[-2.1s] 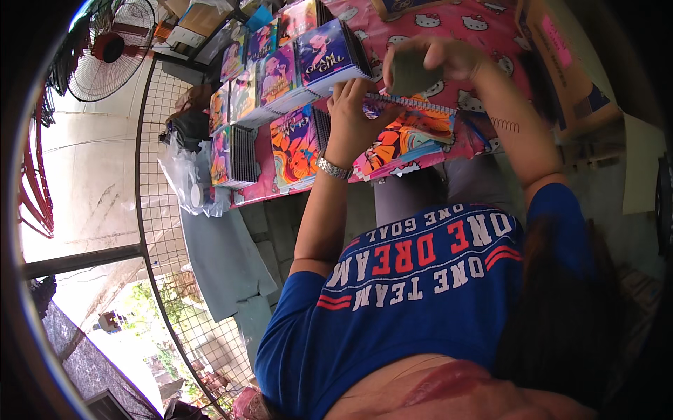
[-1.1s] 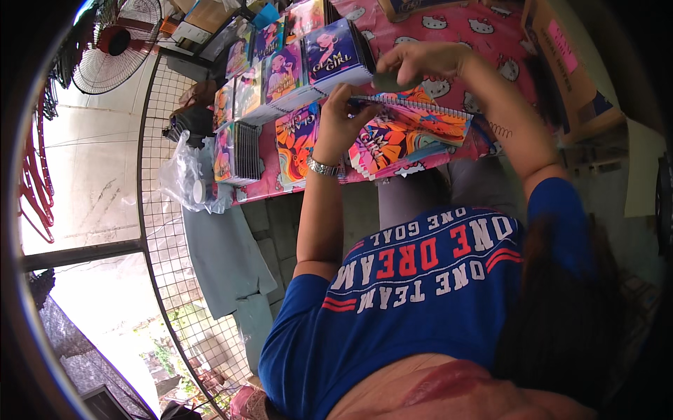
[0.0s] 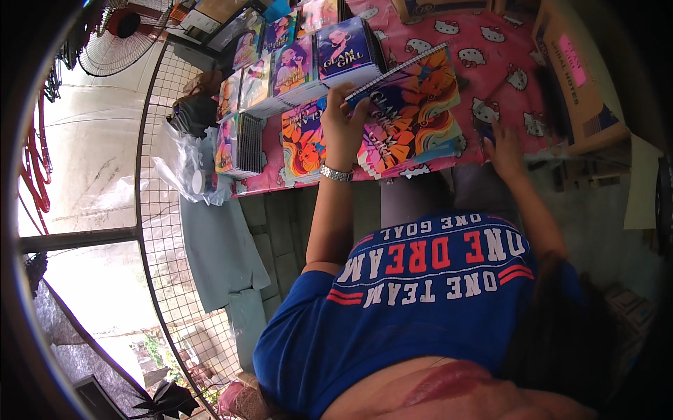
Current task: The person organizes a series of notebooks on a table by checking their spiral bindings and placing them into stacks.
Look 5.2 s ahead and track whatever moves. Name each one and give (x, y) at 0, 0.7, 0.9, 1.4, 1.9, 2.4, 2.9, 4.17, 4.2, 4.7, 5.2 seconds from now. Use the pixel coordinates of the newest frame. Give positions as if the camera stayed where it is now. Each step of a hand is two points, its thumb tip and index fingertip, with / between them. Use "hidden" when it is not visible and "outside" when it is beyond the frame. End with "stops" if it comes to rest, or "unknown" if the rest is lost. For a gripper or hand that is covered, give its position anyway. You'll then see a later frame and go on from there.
orange Glam Girl notebook: (408, 89) (430, 88) (421, 90) (303, 136) (318, 134) stops
orange Glam Girl notebook: (408, 136) (408, 136) (408, 136) (408, 136) (408, 136) (425, 117) (429, 113) (473, 100) (475, 100) (445, 99) (430, 102)
blue-handled pliers: (485, 130) (404, 130) (408, 141) (483, 129) (498, 139) stops
black spiral coil: (397, 71) (414, 76) (406, 78) (331, 131) (349, 125) stops
black spiral coil: hidden hidden hidden hidden hidden (489, 83) (476, 107) (473, 114) stops
left hand: (360, 91)/(357, 94) (359, 111)/(360, 104) (358, 112)/(358, 106) (276, 163)/(270, 160) (293, 140)/(286, 136) (400, 90)/(399, 85) (392, 84)/(390, 77) (411, 104)/(408, 92) (412, 105)/(409, 92) (425, 107)/(425, 95) (427, 121)/(428, 109)
right hand: (485, 139)/(496, 117) (395, 148)/(386, 111) (396, 143)/(379, 130) (482, 131)/(485, 113) (502, 72)/(506, 66) (484, 84)/(472, 75) (463, 101)/(454, 91) (449, 101)/(435, 91) (448, 103)/(435, 93) (449, 111)/(442, 94) (450, 64)/(448, 65)

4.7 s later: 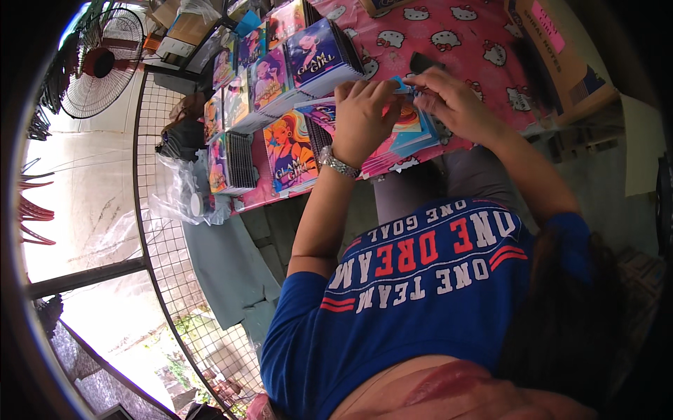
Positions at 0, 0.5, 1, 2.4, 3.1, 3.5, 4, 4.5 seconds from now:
orange Glam Girl notebook: (360, 110) (351, 114) (358, 115) (372, 112) (395, 113) (396, 113) (393, 110) (400, 112)
dark green rubber pad: (423, 63) (421, 64) (410, 52) (415, 76) (402, 79) (390, 77) (370, 77) (372, 75)
black spiral coil: (447, 101) (451, 103) (452, 113) (448, 114) (445, 105) (435, 104) (419, 93) (420, 99)
left hand: (398, 101)/(396, 88) (402, 115)/(401, 102) (403, 120)/(381, 103) (380, 110)/(363, 93) (390, 107)/(372, 91) (389, 107)/(365, 90) (351, 106)/(339, 93) (362, 105)/(352, 90)
right hand: (422, 102)/(412, 85) (421, 52)/(420, 53) (418, 55)/(403, 51) (432, 74)/(417, 78) (426, 74)/(414, 76) (416, 75)/(405, 75) (392, 77)/(386, 75) (388, 70)/(382, 74)

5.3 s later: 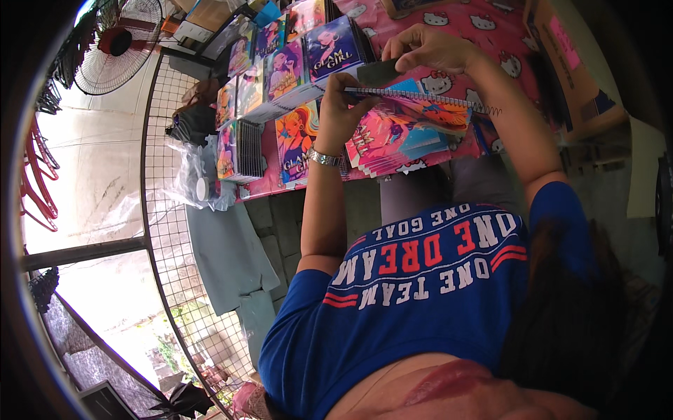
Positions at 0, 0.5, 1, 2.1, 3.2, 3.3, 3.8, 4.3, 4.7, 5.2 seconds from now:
orange Glam Girl notebook: (412, 111) (379, 86) (382, 77) (305, 142) (299, 141) stops
pink and blue Glam Girl notebook: (400, 136) (400, 136) (400, 136) (400, 136) (391, 110) (389, 103) (386, 101) (383, 105) (372, 109) (378, 108)
dark green rubber pad: (379, 72) (457, 71) stops
blue-handled pliers: (481, 133) (481, 133) (388, 118) (473, 124) stops
black spiral coil: (425, 98) (388, 61) (381, 57) (322, 136) hidden hidden hidden hidden hidden hidden
black spiral coil: hidden hidden hidden hidden (495, 83) (479, 92) (455, 98) (455, 105) stops
left hand: (372, 98)/(354, 81) (349, 99)/(344, 98) (347, 97)/(344, 94) (300, 105)/(295, 95) (375, 87)/(369, 76) (367, 83)/(363, 70) (396, 98)/(395, 85) (403, 106)/(398, 96) stops
right hand: (397, 75)/(399, 71) (466, 105)/(470, 82) (401, 131)/(397, 99) (474, 115)/(474, 97) (480, 72)/(476, 62) (473, 86)/(465, 72) (434, 92)/(421, 79) (437, 101)/(425, 89) (436, 103)/(425, 91) (441, 111)/(426, 100)

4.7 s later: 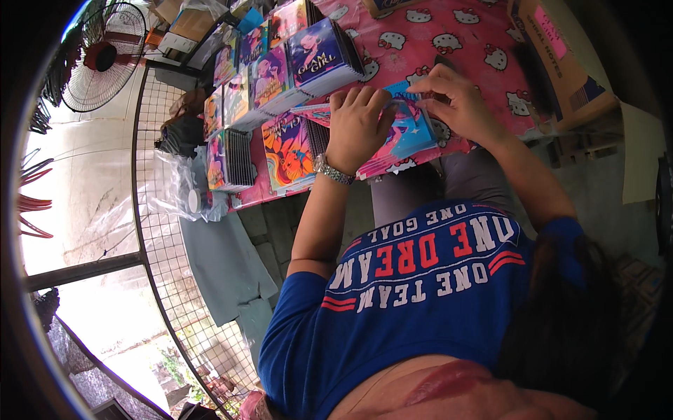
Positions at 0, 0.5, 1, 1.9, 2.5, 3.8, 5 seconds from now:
pink and blue Glam Girl notebook: (355, 112) (358, 113) (353, 115) (371, 109) (375, 108) (389, 116) (410, 116)
dark green rubber pad: (444, 64) (444, 64) (444, 64) (419, 87) (410, 93) (382, 85) (390, 78)
black spiral coil: (442, 102) (444, 107) (439, 116) (442, 115) (440, 112) (426, 107) (416, 95)
left hand: (394, 107)/(387, 100) (394, 108)/(389, 98) (397, 115)/(392, 102) (406, 120)/(389, 102) (406, 118)/(387, 96) (391, 113)/(368, 92) (367, 99)/(358, 87)
right hand: (424, 102)/(412, 90) (429, 110)/(413, 100) (413, 97)/(402, 81) (436, 104)/(413, 91) (429, 92)/(404, 90) (395, 89)/(378, 82) (394, 79)/(392, 75)

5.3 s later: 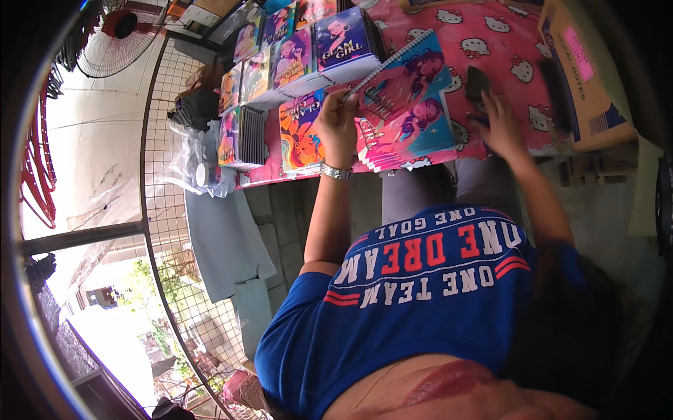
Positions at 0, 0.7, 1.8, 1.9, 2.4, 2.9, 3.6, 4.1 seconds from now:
pink and blue Glam Girl notebook: (403, 79) (407, 76) (306, 126) stops
pink and blue Glam Girl notebook: (406, 128) (406, 128) (406, 128) (406, 128) (406, 108) (395, 109) (397, 107) (388, 106)
dark green rubber pad: (476, 84) (476, 84) (476, 84) (476, 84) (476, 84) (476, 84) (476, 84) (453, 65)
blue-handled pliers: (481, 125) (380, 119) (481, 133) stops
black spiral coil: (391, 60) (386, 63) (331, 123) stops
black spiral coil: hidden hidden hidden hidden (540, 77) (473, 99) (468, 120) (477, 124)
left hand: (352, 96)/(352, 92) (358, 103)/(357, 91) (283, 144)/(275, 142) (305, 117)/(297, 110) (390, 83)/(387, 72) (409, 105)/(404, 96) (421, 113)/(422, 98) (415, 119)/(399, 102)
right hand: (477, 117)/(486, 90) (390, 132)/(384, 98) (539, 92)/(544, 89) (542, 85)/(546, 81) (531, 71)/(525, 54) (453, 94)/(446, 86) (444, 110)/(437, 89) (459, 85)/(448, 69)

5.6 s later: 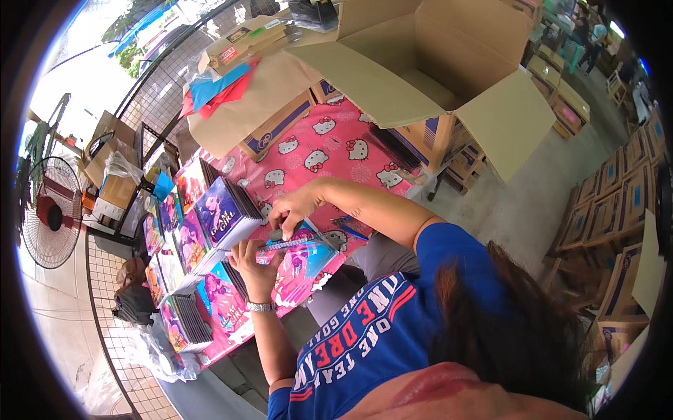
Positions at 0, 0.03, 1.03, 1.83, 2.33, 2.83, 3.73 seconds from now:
pink and blue Glam Girl notebook: (271, 252) (272, 251) (299, 242) (279, 224) (284, 219) (279, 219) (227, 301)
dark green rubber pad: (278, 233) (274, 231) (261, 235) (328, 188) stops
blue-handled pliers: (349, 226) (349, 226) (349, 226) (350, 225) (281, 255) (286, 266) (368, 214)
black spiral coil: (310, 239) (311, 239) (306, 230) (268, 214) (276, 208) (268, 212) (243, 291)
left hand: (285, 250)/(262, 245) (286, 250)/(263, 245) (275, 250)/(261, 245) (253, 243)/(249, 242) (259, 248)/(252, 243) (255, 255)/(250, 245) (221, 300)/(207, 293)
right hand: (286, 240)/(276, 240) (285, 237)/(273, 240) (269, 227)/(256, 235) (357, 233)/(348, 209) (295, 270)/(275, 241) (284, 273)/(271, 257) (378, 151)/(379, 140)

